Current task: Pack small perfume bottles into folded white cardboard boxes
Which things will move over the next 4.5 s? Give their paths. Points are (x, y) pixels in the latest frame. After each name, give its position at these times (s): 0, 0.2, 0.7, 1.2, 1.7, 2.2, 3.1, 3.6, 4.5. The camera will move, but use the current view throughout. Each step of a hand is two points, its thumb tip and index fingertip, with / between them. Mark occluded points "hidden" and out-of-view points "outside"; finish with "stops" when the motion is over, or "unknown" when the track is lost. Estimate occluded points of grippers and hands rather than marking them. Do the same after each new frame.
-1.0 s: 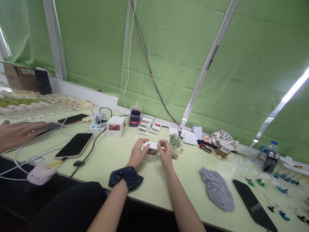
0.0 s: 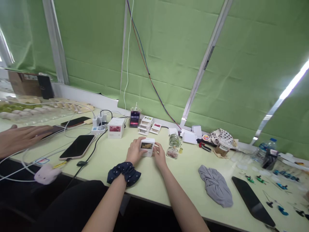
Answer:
white perfume box with yellow-brown picture: (147, 148) (145, 145) (144, 145) (143, 144) (133, 140) (116, 135) (113, 132) (113, 132) (114, 128)
right hand: (154, 147)/(154, 142) (150, 152)/(148, 148) (149, 154)/(146, 147) (148, 155)/(145, 148) (144, 157)/(142, 151) stops

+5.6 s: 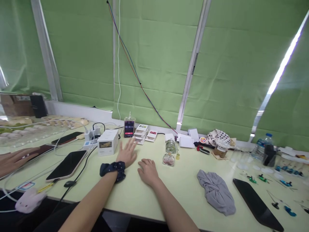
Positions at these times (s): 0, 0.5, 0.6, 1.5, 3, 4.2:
white perfume box with red flower picture: (152, 135) (152, 135) (152, 135) (150, 148) (151, 176) (150, 174)
left hand: (135, 150)/(137, 140) (148, 151)/(150, 146) (150, 149)/(152, 145) (148, 160)/(151, 159) (143, 186)/(147, 178) (146, 189)/(146, 179)
right hand: (139, 169)/(137, 163) (138, 178)/(138, 167) (137, 178)/(138, 167) (149, 169)/(145, 168) (158, 190)/(155, 186) (155, 191)/(156, 191)

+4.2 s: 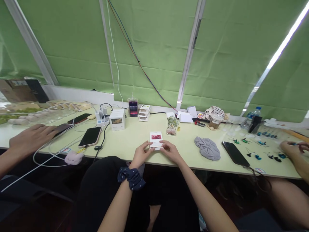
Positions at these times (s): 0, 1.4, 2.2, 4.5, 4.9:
left hand: (154, 148)/(153, 143) (154, 145)/(152, 143) (154, 145)/(153, 145) (134, 120)/(134, 114) (136, 131)/(136, 126)

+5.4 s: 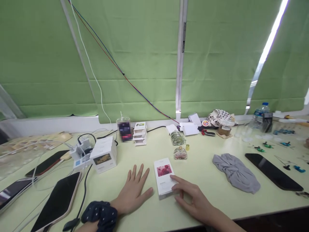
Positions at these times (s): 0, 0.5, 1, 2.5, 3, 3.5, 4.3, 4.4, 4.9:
plain white folded cardboard insert: (190, 128) (190, 128) (189, 128) hidden (158, 145) (161, 150) (157, 149) (155, 149) (159, 150)
left hand: (151, 190)/(149, 169) (151, 197)/(149, 168) (150, 186)/(150, 167) (148, 158)/(150, 162) (152, 159)/(147, 142) (158, 164)/(156, 144) (152, 158)/(155, 146) (146, 157)/(154, 147) (157, 160)/(154, 150)
right hand: (179, 198)/(174, 192) (195, 137)/(196, 136) (187, 134)/(197, 129) unknown

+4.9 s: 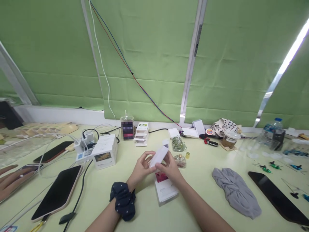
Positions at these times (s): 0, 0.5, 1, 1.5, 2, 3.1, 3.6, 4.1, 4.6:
white perfume box with red flower picture: (166, 185) (165, 183) (154, 179) (144, 177) (148, 176) (146, 181) (147, 180) (147, 177) (150, 177)
plain white folded cardboard insert: (159, 156) (165, 155) (169, 153) (172, 152) (169, 153) (159, 153) (158, 153) (156, 152) (158, 150)
left hand: (156, 167)/(154, 155) (160, 176)/(159, 162) (153, 164)/(154, 155) (150, 158)/(146, 152) (154, 159)/(152, 152) (152, 169)/(153, 157) (152, 166)/(151, 157) (151, 162)/(150, 153) (153, 162)/(148, 156)
right hand: (157, 163)/(162, 149) (160, 162)/(166, 148) (163, 160)/(168, 146) (172, 156)/(167, 149) (169, 159)/(164, 153) (164, 158)/(158, 156) (166, 155)/(162, 160) (166, 156)/(164, 156) (166, 155)/(163, 153)

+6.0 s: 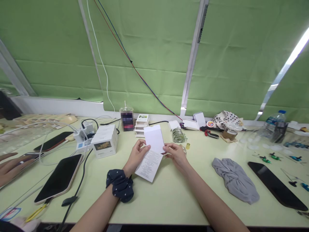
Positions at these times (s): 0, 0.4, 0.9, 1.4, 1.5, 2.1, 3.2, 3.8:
white perfume box with red flower picture: (149, 165) (150, 164) (149, 163) (149, 163) (149, 163) (151, 161) (157, 157) (156, 156)
left hand: (151, 145)/(146, 146) (150, 145)/(149, 142) (147, 143)/(148, 139) (146, 143)/(147, 139) (146, 143)/(147, 139) (148, 145)/(148, 139) (153, 150)/(151, 145) (153, 149)/(154, 141)
right hand: (164, 147)/(166, 149) (163, 148)/(166, 148) (162, 149)/(163, 149) (161, 151)/(163, 151) (161, 150)/(163, 145) (162, 149)/(161, 146) (163, 148)/(165, 139) (224, 169)/(221, 163)

